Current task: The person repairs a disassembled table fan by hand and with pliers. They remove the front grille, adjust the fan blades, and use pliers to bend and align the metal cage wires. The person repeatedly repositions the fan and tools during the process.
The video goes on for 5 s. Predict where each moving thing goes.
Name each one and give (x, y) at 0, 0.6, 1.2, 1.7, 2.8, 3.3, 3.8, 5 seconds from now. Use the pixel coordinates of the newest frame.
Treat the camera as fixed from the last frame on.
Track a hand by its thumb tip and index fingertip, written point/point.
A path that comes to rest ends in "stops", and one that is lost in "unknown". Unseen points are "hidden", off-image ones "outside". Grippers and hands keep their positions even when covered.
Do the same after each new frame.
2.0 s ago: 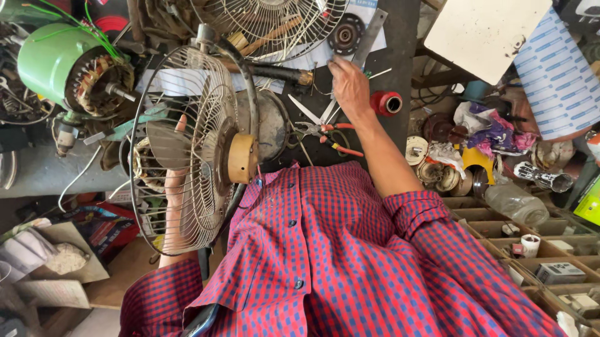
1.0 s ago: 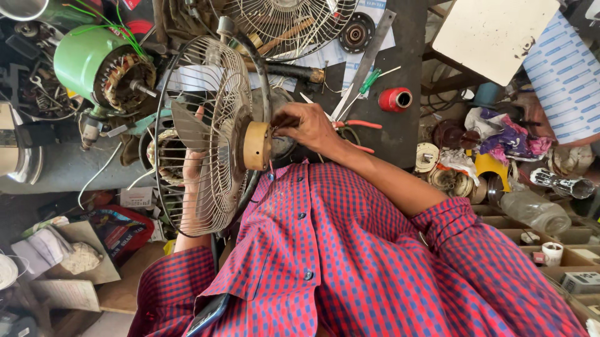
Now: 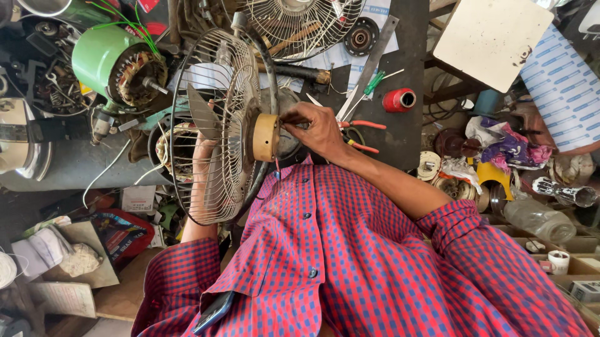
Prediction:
table fan with wire cage: (234, 131) (235, 136) (235, 134) (235, 133) (237, 138) (236, 138) (233, 133) (216, 121)
thin short stick: hidden hidden hidden hidden hidden hidden (332, 73) (322, 141)
left hand: (218, 141)/(214, 109) (219, 141)/(213, 107) (219, 143)/(210, 111) (210, 139)/(210, 108) (214, 138)/(211, 112) (211, 139)/(210, 115) (211, 142)/(209, 112) (251, 203)/(221, 169)
right hand: (284, 126)/(285, 116) (285, 131)/(287, 125) (284, 129)/(287, 121) (283, 130)/(286, 121) (285, 133)/(287, 126) (291, 126)/(294, 128) (333, 83)/(332, 76) (341, 128)/(340, 125)

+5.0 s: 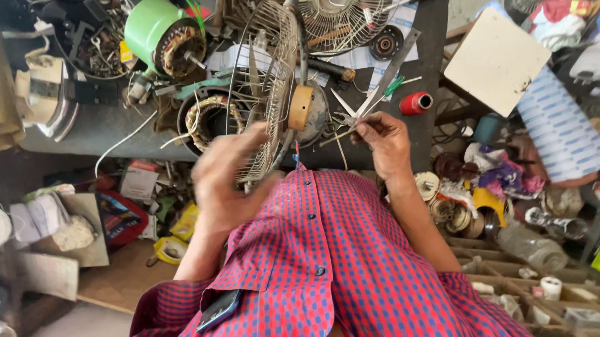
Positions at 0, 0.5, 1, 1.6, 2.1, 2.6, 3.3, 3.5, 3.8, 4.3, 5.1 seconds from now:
table fan with wire cage: (277, 98) (277, 98) (277, 98) (277, 98) (277, 98) (277, 98) (198, 116) (223, 102) (243, 88) (257, 75) (273, 74)
thin short stick: (339, 136) (313, 172) (288, 179) (295, 166) (296, 175) (206, 217) (210, 146) (222, 136) hidden hidden hidden
left hand: (274, 173)/(258, 131) (307, 191)/(291, 153) (281, 188)/(274, 167) (286, 179)/(275, 158) (288, 185)/(279, 164) (204, 229)/(185, 216) (205, 154)/(188, 137) (221, 141)/(205, 122) (228, 124)/(210, 101) (234, 108)/(215, 84) (245, 104)/(232, 62)
right hand: (360, 126)/(359, 123) (322, 152)/(320, 151) (300, 164)/(292, 163) (308, 152)/(305, 149) (311, 158)/(302, 148) (314, 127)/(308, 127) (327, 125)/(323, 123) (331, 123)/(328, 121) (342, 123)/(340, 119) (347, 127)/(343, 124) (352, 132)/(347, 129)

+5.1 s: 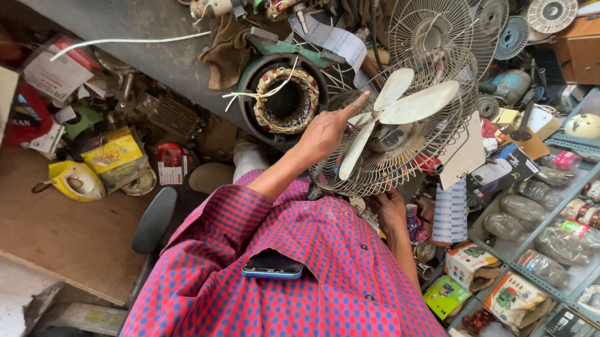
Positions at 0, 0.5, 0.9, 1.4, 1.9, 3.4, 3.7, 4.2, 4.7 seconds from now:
table fan with wire cage: (394, 129) (389, 134) (362, 118) (341, 115) (348, 127) (373, 125) stops
left hand: (339, 126)/(363, 90) (346, 131)/(347, 104) (321, 110)/(319, 81) (307, 111)/(308, 81) (308, 112)/(310, 79) (326, 122)/(327, 87) (325, 119)/(325, 84) (326, 114)/(327, 80) (328, 117)/(334, 79)
right hand: (378, 190)/(374, 184) (370, 187)/(367, 181) (432, 129)/(431, 129) (382, 61)/(397, 24) (359, 138)/(364, 107) (418, 96)/(405, 78) (398, 111)/(396, 78) (411, 107)/(404, 80) (412, 107)/(404, 84)

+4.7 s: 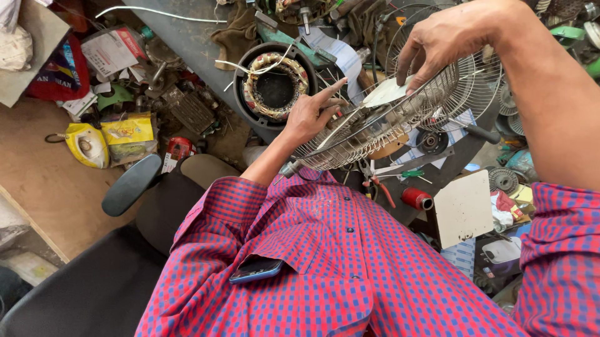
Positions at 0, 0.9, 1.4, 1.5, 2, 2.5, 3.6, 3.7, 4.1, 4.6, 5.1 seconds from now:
left hand: (336, 109)/(344, 74) (337, 106)/(341, 86) (335, 104)/(339, 84) (335, 99)/(339, 81) (333, 102)/(338, 73) (337, 102)/(340, 75) (334, 104)/(337, 66) (334, 103)/(338, 65) (336, 104)/(340, 60) (332, 107)/(339, 64) (335, 110)/(343, 68)
right hand: (409, 98)/(405, 81) (391, 102)/(391, 78) (431, 58)/(436, 36) (434, 67)/(441, 49) (451, 75)/(443, 58) (455, 73)/(446, 55) (452, 76)/(443, 58) (451, 76)/(444, 58) (452, 76)/(443, 57) (452, 79)/(444, 59) (456, 99)/(462, 77)

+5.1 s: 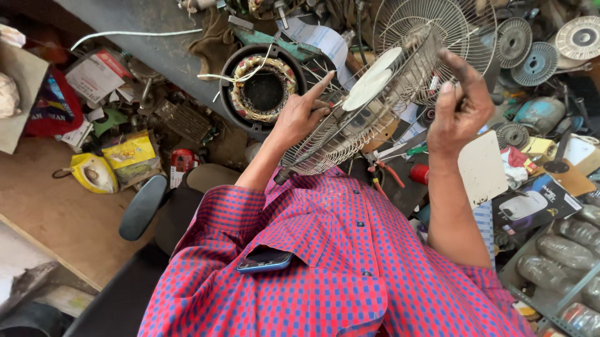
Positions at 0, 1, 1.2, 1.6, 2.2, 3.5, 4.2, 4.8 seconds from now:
table fan with wire cage: (364, 114) (368, 118) (364, 116) (353, 116) (344, 104) (344, 80) (351, 67) (358, 63)
left hand: (327, 111)/(329, 68) (324, 135)/(354, 83) (333, 130)/(349, 78) (347, 129)/(347, 81) (312, 106)/(321, 100) (303, 76)/(318, 67) (329, 57)/(333, 60) (340, 62)/(346, 57)
right hand: (448, 85)/(452, 62) (376, 153)/(383, 147) (373, 153)/(379, 147) (359, 156)/(390, 133) (355, 151)/(401, 105) (372, 117)/(417, 82) (368, 111)/(412, 67) (367, 107)/(407, 65)

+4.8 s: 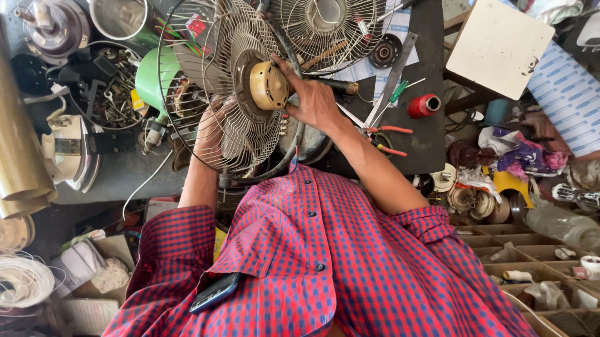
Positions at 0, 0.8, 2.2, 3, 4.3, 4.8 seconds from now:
table fan with wire cage: (246, 88) (245, 87) (244, 87) (266, 91) (303, 103) (303, 106)
left hand: (232, 102)/(235, 93) (228, 113)/(233, 94) (227, 115)/(225, 97) (215, 139)/(237, 126) (254, 148)/(259, 109) (256, 149)/(263, 103)
right hand: (291, 105)/(279, 53) (281, 117)/(276, 53) (280, 120)/(287, 56) (295, 126)/(307, 65) (335, 138)/(335, 131) (327, 138)/(331, 133)

